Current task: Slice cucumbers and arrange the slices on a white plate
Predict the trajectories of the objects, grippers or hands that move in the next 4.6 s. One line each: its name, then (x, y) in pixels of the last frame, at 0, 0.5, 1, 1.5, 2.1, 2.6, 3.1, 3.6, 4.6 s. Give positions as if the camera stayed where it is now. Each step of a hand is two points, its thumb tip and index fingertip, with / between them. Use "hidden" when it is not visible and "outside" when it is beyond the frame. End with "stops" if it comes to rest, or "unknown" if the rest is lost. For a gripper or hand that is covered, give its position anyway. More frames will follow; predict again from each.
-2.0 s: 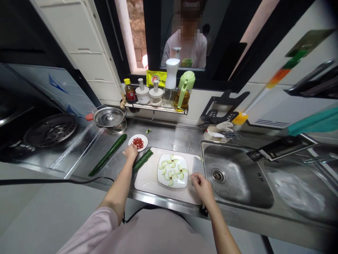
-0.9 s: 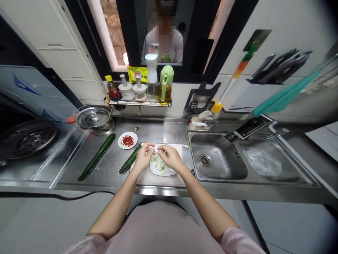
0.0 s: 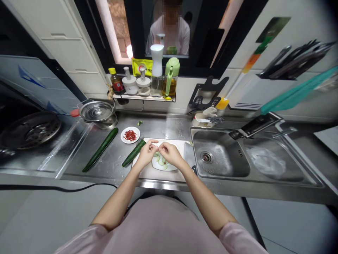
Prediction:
left hand: (157, 147)/(158, 142) (153, 152)/(155, 150) (154, 153)/(156, 151) (156, 153)/(156, 152) (156, 153)/(156, 152) (157, 153)/(156, 152) (157, 153)/(156, 152) (155, 152)/(156, 151) (153, 163)/(152, 159)
right hand: (161, 149)/(160, 151) (161, 153)/(160, 154) (160, 153)/(160, 154) (160, 153)/(160, 154) (160, 153)/(160, 154) (160, 152)/(161, 153) (161, 153)/(161, 153) (166, 149)/(165, 150) (179, 167)/(179, 163)

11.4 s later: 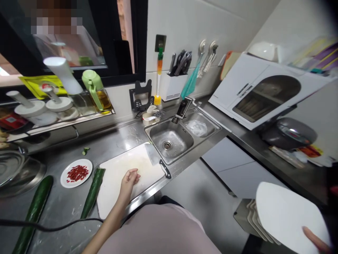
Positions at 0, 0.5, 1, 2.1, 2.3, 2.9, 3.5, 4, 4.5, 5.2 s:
empty white square plate: hidden (230, 170) (177, 142) (131, 137) (127, 138) (126, 139) stops
left hand: (137, 171)/(136, 170) (143, 173)/(143, 173) (136, 174)/(137, 174) (127, 172)/(127, 174) (124, 176)/(125, 178) (123, 177)/(124, 179) (123, 177)/(124, 180) (124, 178)/(124, 180) (125, 177)/(125, 179) (127, 179)/(128, 180)

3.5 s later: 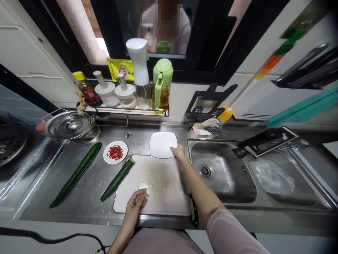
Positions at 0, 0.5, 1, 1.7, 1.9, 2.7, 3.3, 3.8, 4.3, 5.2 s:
shorter cucumber with a cut end: (118, 179) (118, 179) (118, 179) (118, 179) (118, 179) (118, 178) (121, 173) (133, 186) (137, 188) (133, 188)
black-handled kitchen knife: (190, 196) (190, 196) (190, 196) (190, 196) (190, 196) (191, 194) (196, 205) (184, 195) (163, 196) (159, 195)
left hand: (144, 194)/(144, 192) (144, 194)/(144, 192) (146, 195)/(145, 193) (147, 200)/(148, 196) (154, 204)/(153, 201) (130, 179)/(131, 173) (127, 174)/(125, 163) (141, 191)/(143, 178) (148, 192)/(151, 182) (147, 189)/(151, 181)
right hand: (171, 148)/(174, 146) (169, 149)/(173, 150) (168, 149)/(173, 152) (190, 165)/(189, 168) (198, 190)/(197, 191) (190, 197)/(193, 189) (195, 208)/(196, 202) (186, 199)/(183, 194) (167, 201)/(166, 197) (164, 203)/(162, 199)

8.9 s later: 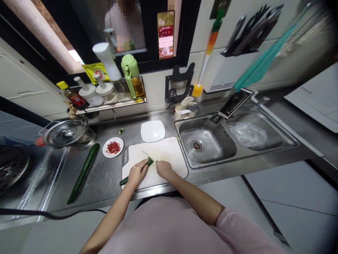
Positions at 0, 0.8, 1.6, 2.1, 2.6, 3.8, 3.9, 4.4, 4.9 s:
black-handled kitchen knife: hidden (167, 161) (173, 162) (174, 163) (170, 162) (155, 164) stops
round cucumber slice: hidden (155, 156) (135, 149) stops
left hand: (147, 166)/(149, 159) (151, 157)/(151, 152) (132, 150)/(133, 149) (131, 150)/(132, 149) (131, 149)/(132, 148) (147, 164)/(149, 160) stops

